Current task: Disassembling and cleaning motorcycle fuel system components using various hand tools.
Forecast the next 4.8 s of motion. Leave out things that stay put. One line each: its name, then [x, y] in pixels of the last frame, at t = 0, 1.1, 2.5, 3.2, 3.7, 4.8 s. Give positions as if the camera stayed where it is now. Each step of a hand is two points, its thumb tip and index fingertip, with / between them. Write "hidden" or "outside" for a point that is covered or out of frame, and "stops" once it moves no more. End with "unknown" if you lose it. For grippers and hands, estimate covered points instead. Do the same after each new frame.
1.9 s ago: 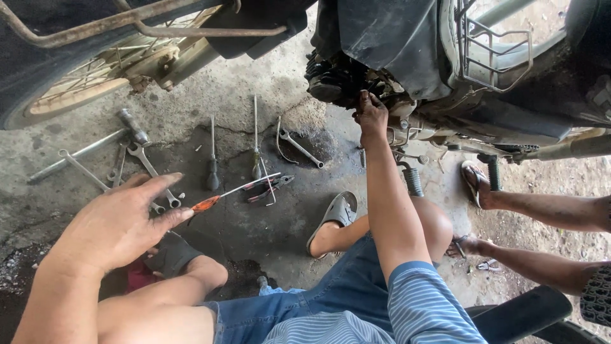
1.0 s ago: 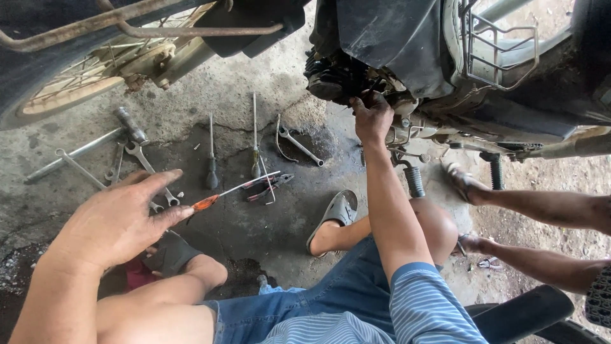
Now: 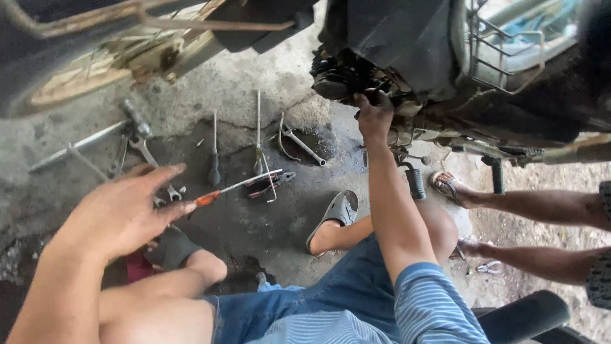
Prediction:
black rubber fuel hose: [369, 96] [369, 96] [370, 95] [369, 95] [364, 104] [362, 111]
left hand: [191, 204]/[183, 166] [189, 206]/[178, 167] [198, 201]/[189, 160] [201, 199]/[194, 159] [200, 202]/[193, 161] [209, 202]/[200, 157]
right hand: [357, 92]/[359, 97] [355, 95]/[360, 95] [355, 94]/[364, 103] [356, 89]/[362, 90] [373, 98]/[372, 86] [368, 105]/[364, 100]

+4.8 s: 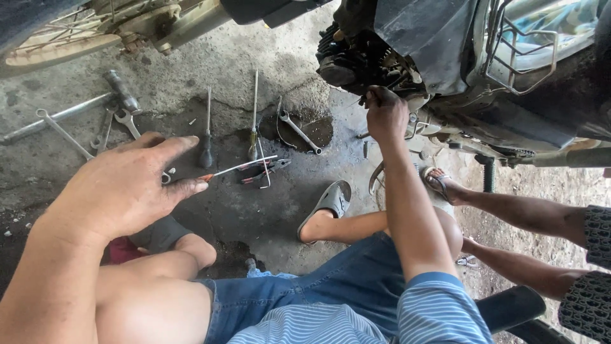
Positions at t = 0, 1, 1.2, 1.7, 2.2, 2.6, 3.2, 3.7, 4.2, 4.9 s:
left hand: [205, 186]/[196, 136] [204, 184]/[192, 137] [203, 185]/[193, 136] [206, 182]/[194, 132] [195, 186]/[188, 141] [201, 180]/[191, 134] [202, 178]/[189, 135] [202, 172]/[192, 128] [199, 181]/[184, 142] [200, 180]/[188, 143]
right hand: [372, 94]/[367, 88] [367, 90]/[373, 93] [368, 88]/[375, 98] [369, 85]/[377, 89] [375, 103]/[378, 107] [370, 99]/[375, 103] [367, 95]/[368, 97] [382, 99]/[385, 106] [375, 101]/[373, 98] [366, 106]/[372, 97]

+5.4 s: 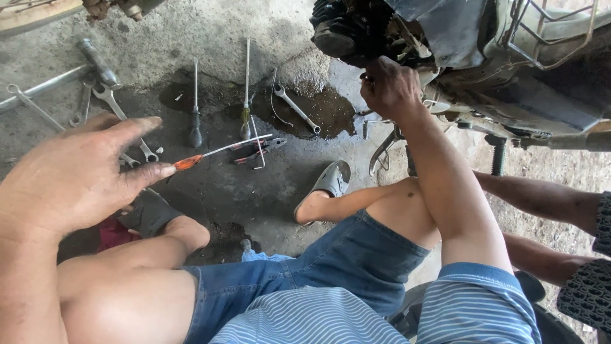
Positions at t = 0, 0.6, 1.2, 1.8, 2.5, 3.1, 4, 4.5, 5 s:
black rubber fuel hose: [365, 75] [366, 76] [368, 77] [370, 75] [366, 67] [367, 73] [369, 82] [375, 83] [377, 81]
left hand: [168, 166]/[156, 124] [166, 166]/[154, 122] [166, 166]/[151, 119] [174, 165]/[161, 118] [264, 133]/[255, 103] [344, 84]/[343, 88] [358, 76]/[360, 91] [368, 80]/[360, 97] [372, 70]/[376, 86]
right hand: [365, 80]/[373, 77] [372, 78]/[377, 76] [373, 79]/[380, 70] [375, 81]/[378, 72] [360, 86]/[367, 52] [365, 87]/[373, 82] [373, 82]/[368, 70] [377, 83]/[367, 73] [374, 87]/[372, 81]

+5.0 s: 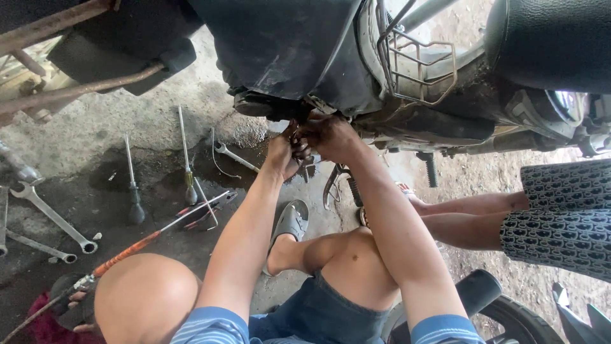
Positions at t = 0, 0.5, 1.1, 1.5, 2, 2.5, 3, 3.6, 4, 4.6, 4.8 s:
left hand: [296, 120]/[302, 134] [304, 142]/[304, 144] [297, 130]/[305, 133] [250, 147]/[256, 152] [214, 194]/[216, 198] [210, 201]/[211, 206] [188, 202]/[193, 208] [188, 207]/[191, 211] [190, 209]/[194, 219] [186, 211]/[186, 213] [185, 212]/[186, 215]
right hand: [300, 136]/[297, 130] [305, 130]/[299, 131] [301, 129]/[302, 129] [301, 130]/[301, 129] [300, 128]/[302, 129] [293, 129]/[300, 126] [291, 128]/[301, 125] [298, 133]/[298, 123] [321, 154]/[296, 136] [315, 135]/[301, 122] [299, 141]/[299, 117]

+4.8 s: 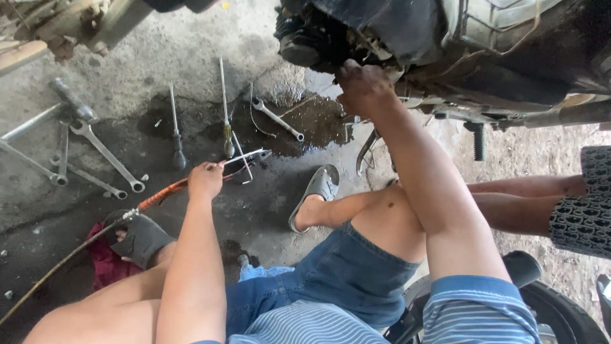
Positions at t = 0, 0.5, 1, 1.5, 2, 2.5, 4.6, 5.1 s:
left hand: [219, 164]/[219, 168] [220, 166]/[220, 169] [221, 166]/[222, 170] [221, 167]/[222, 171] [221, 166]/[221, 170] [223, 167]/[224, 170] [132, 181]/[125, 165] [137, 189]/[121, 181]
right hand: [337, 98]/[339, 72] [343, 98]/[343, 78] [349, 86]/[340, 74] [329, 79]/[343, 89] [332, 80]/[342, 83] [335, 82]/[344, 79] [327, 89]/[330, 97] [322, 80]/[335, 78]

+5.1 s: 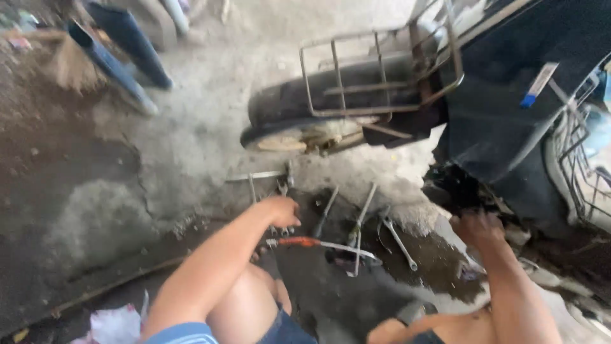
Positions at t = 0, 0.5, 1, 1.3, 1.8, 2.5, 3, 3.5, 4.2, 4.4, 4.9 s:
left hand: [298, 224]/[291, 217] [281, 221]/[276, 219] [283, 216]/[282, 210] [284, 215]/[282, 210] [286, 214]/[283, 208] stops

